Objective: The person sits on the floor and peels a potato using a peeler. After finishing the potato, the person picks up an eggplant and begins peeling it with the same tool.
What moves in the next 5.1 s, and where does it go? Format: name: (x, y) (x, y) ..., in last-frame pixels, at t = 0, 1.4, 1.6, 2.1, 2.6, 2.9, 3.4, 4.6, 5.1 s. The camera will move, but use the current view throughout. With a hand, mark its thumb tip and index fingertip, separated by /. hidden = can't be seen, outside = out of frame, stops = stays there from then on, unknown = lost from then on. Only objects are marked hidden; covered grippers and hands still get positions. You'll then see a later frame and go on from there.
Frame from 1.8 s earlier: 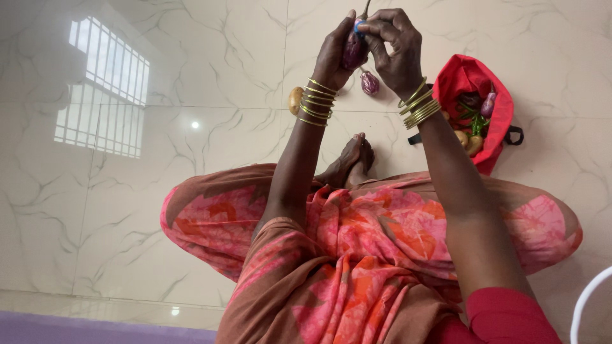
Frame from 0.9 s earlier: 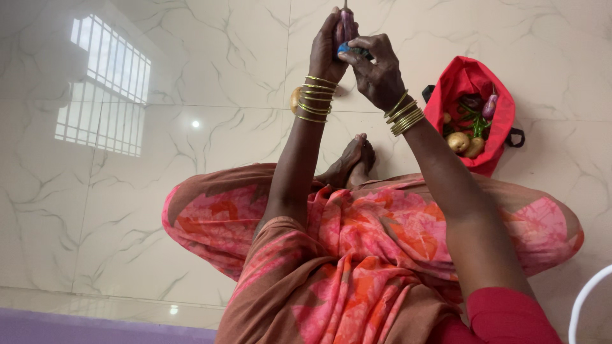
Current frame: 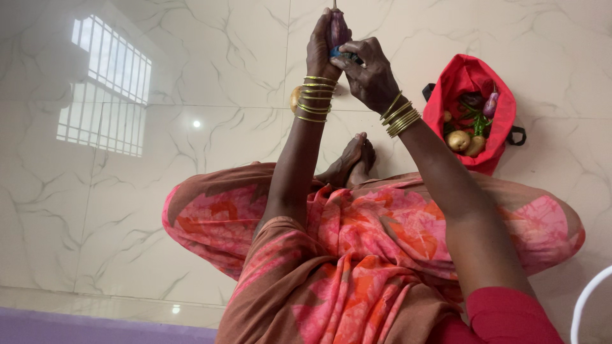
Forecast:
purple striped eggplant: (338, 32) (346, 30) (351, 39) (355, 42) (343, 27) (356, 42) (339, 29) (338, 29) (354, 39)
blue peeler: (338, 53) (344, 45) (354, 36) (359, 30) (343, 48) (362, 28) (341, 46) (339, 48) (356, 35)
left hand: (325, 12)/(335, 14) (336, 9)/(347, 7) (346, 13)/(360, 11) (347, 10)/(363, 18) (328, 6)/(345, 11) (351, 9)/(367, 22) (329, 6)/(337, 11) (328, 9)/(339, 10) (348, 13)/(363, 16)
right hand: (344, 64)/(334, 58) (349, 54)/(341, 43) (355, 41)/(355, 29) (360, 38)/(360, 25) (346, 56)/(338, 47) (366, 33)/(364, 21) (345, 55)/(341, 44) (347, 56)/(339, 45) (362, 39)/(359, 27)

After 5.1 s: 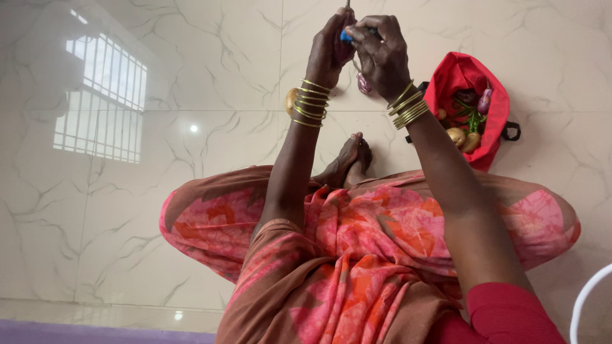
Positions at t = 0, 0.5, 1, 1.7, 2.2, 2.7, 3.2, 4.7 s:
purple striped eggplant: (345, 40) (333, 32) (334, 28) (340, 39) (347, 36) (343, 43) (351, 42) (335, 34)
blue peeler: (346, 36) (342, 38) (335, 48) (343, 36) (347, 35) (348, 34) (359, 25) (339, 43)
left hand: (338, 15)/(354, 18) (320, 8)/(332, 10) (320, 11)/(334, 11) (333, 13)/(345, 15) (338, 14)/(351, 23) (338, 14)/(347, 15) (345, 14)/(361, 22) (328, 9)/(332, 16)
right hand: (353, 41)/(349, 28) (343, 47)/(342, 35) (339, 55)/(332, 47) (345, 45)/(344, 31) (349, 40)/(348, 28) (348, 42)/(348, 27) (360, 30)/(360, 19) (339, 54)/(337, 41)

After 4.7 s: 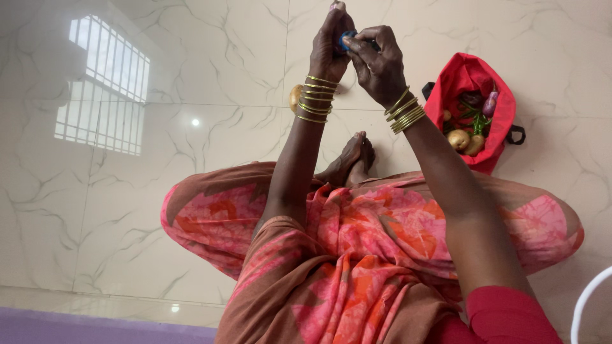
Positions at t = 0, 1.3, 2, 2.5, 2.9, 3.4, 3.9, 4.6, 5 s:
purple striped eggplant: (342, 31) (354, 35) (337, 26) (358, 38) (336, 31) (349, 31) (346, 34) (359, 39) (344, 33)
blue peeler: (347, 40) (360, 29) (342, 44) (369, 21) (345, 39) (356, 33) (355, 30) (371, 21) (350, 34)
left hand: (337, 5)/(340, 13) (347, 10)/(363, 14) (322, 9)/(335, 7) (350, 13)/(363, 17) (327, 11)/(344, 11) (335, 15)/(354, 13) (336, 12)/(346, 15) (351, 15)/(365, 23) (335, 13)/(349, 16)
right hand: (347, 51)/(345, 38) (363, 35)/(362, 21) (346, 56)/(338, 44) (371, 26)/(371, 14) (348, 49)/(345, 36) (360, 38)/(357, 26) (356, 40)/(355, 27) (371, 28)/(371, 16) (353, 43)/(352, 30)

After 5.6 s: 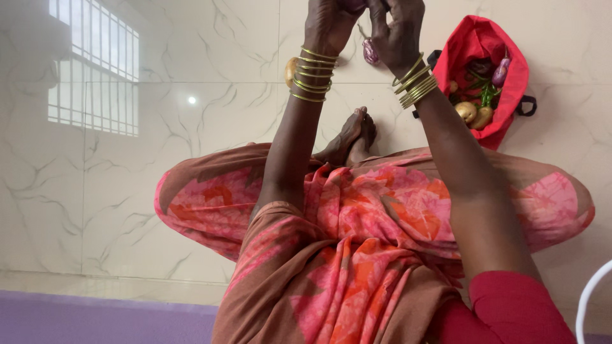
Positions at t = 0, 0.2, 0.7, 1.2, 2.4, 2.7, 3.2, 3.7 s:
purple striped eggplant: (352, 5) (359, 13) (408, 45) (393, 57) stops
blue peeler: (371, 12) (378, 17) (394, 47) (403, 64) hidden hidden (456, 82) hidden
left hand: outside outside/(352, 5) (336, 2)/outside outside outside outside outside outside

